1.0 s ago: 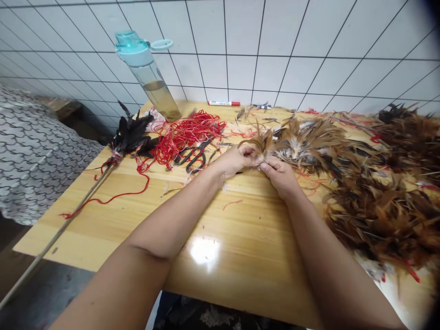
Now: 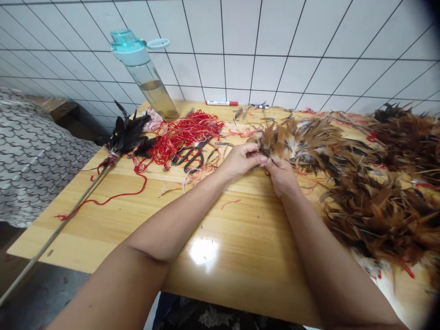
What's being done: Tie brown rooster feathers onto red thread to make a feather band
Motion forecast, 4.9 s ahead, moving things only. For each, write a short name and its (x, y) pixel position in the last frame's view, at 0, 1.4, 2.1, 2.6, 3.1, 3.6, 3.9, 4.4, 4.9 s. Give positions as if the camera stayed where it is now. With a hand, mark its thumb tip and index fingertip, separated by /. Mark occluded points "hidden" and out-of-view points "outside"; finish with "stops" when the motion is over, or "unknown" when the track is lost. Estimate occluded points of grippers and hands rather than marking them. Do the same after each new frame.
bunch of brown rooster feathers: (274, 143) (283, 153) (263, 145) (264, 145) (281, 139) (287, 139) (286, 138) (284, 138) (279, 139)
single gray-brown feather: hidden hidden hidden hidden hidden hidden (252, 148) (251, 139) (264, 144)
left hand: (273, 161)/(264, 158) (287, 177)/(278, 177) (267, 162)/(258, 160) (270, 163)/(257, 163) (267, 158)/(262, 148) (246, 152)/(246, 153) (244, 156)/(245, 157) (245, 147)/(245, 144) (269, 153)/(262, 156)
right hand: (263, 157)/(264, 165) (302, 146)/(270, 144) (257, 163)/(257, 165) (256, 166)/(257, 170) (266, 157)/(269, 163) (271, 154)/(278, 158) (269, 154)/(277, 159) (270, 153)/(273, 161) (265, 153)/(264, 161)

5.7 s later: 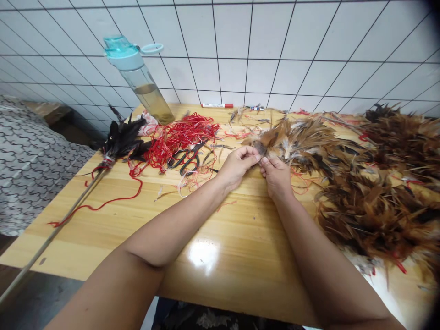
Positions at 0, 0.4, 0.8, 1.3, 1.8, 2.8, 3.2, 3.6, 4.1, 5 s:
bunch of brown rooster feathers: (272, 140) (273, 141) (261, 144) (257, 145) (278, 139) stops
single brown feather: hidden hidden hidden hidden hidden hidden (242, 150) (233, 153) (235, 154) (236, 156)
left hand: (264, 157)/(257, 157) (263, 159)/(256, 157) (260, 164)/(251, 158) (264, 166)/(259, 158) (238, 143)/(238, 144) (236, 151)/(236, 152) (235, 153)/(235, 154) (222, 145)/(225, 141) (225, 154)/(231, 152) (230, 156)/(234, 154)
right hand: (260, 155)/(262, 165) (259, 155)/(261, 165) (255, 160)/(257, 168) (254, 163)/(256, 171) (266, 153)/(271, 161) (267, 150)/(270, 161) (265, 151)/(268, 162) stops

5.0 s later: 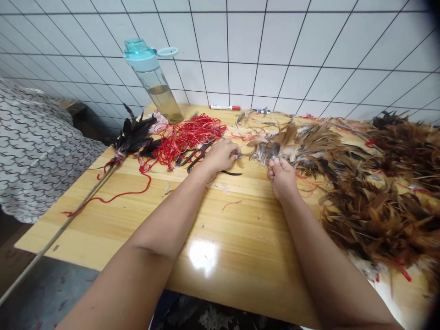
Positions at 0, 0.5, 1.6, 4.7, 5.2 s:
bunch of brown rooster feathers: (283, 141) (283, 141) (280, 142) (278, 142) (275, 144)
single brown feather: (242, 157) (247, 157) (239, 161) (250, 163) (247, 141)
left hand: (236, 157)/(240, 155) (241, 155)/(244, 152) (236, 155)/(243, 158) (235, 159)/(240, 160) (241, 148)/(239, 149)

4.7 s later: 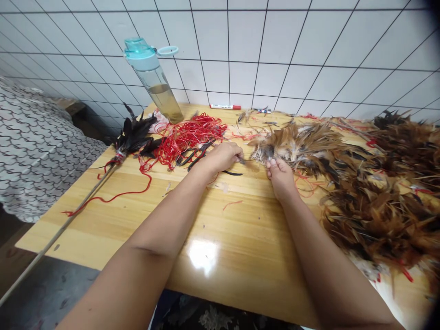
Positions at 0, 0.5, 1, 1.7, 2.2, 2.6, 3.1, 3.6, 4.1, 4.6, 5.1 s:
bunch of brown rooster feathers: (279, 142) (276, 143) (272, 145) (268, 145) (266, 146) (264, 147) (263, 147) (262, 148) (260, 148) (262, 148) (280, 142)
single brown feather: (250, 163) (248, 140) (261, 146) (258, 147) hidden hidden hidden hidden hidden hidden hidden
left hand: (235, 159)/(241, 159) (242, 148)/(240, 149) (265, 160)/(261, 154) (268, 160)/(262, 157) (271, 161)/(264, 158) (268, 161)/(262, 157) (267, 161)/(261, 154) (269, 162)/(260, 163) (269, 162)/(262, 161) (270, 164)/(263, 164) (232, 144)/(234, 142)

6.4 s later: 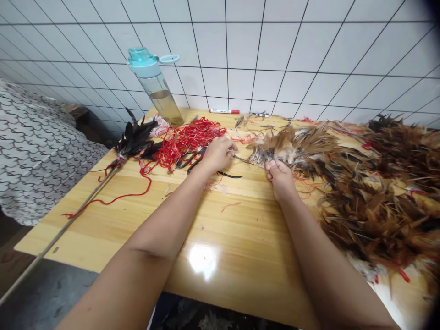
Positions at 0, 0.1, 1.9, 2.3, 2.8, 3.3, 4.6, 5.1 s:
left hand: (232, 153)/(235, 152) (232, 155)/(235, 154) (243, 153)/(243, 151) (234, 156)/(239, 156) (230, 156)/(233, 159) (244, 150)/(246, 148) (263, 162)/(261, 163) (260, 165)/(260, 165)

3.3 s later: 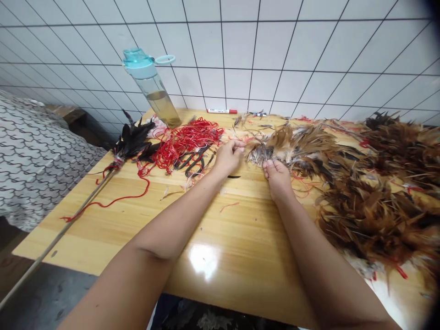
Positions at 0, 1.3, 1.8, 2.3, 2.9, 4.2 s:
bunch of brown rooster feathers: (278, 143) (276, 145) (269, 146) (269, 148) (266, 150) (275, 150)
left hand: (242, 150)/(245, 148) (261, 161)/(259, 163) (258, 164)/(259, 165) (262, 163)/(259, 164) (260, 166)/(260, 169) (264, 169)/(273, 167)
right hand: (266, 157)/(264, 167) (267, 160)/(263, 168) (263, 165)/(263, 172) (265, 165)/(262, 168) (263, 169)/(260, 174) (268, 168)/(268, 177)

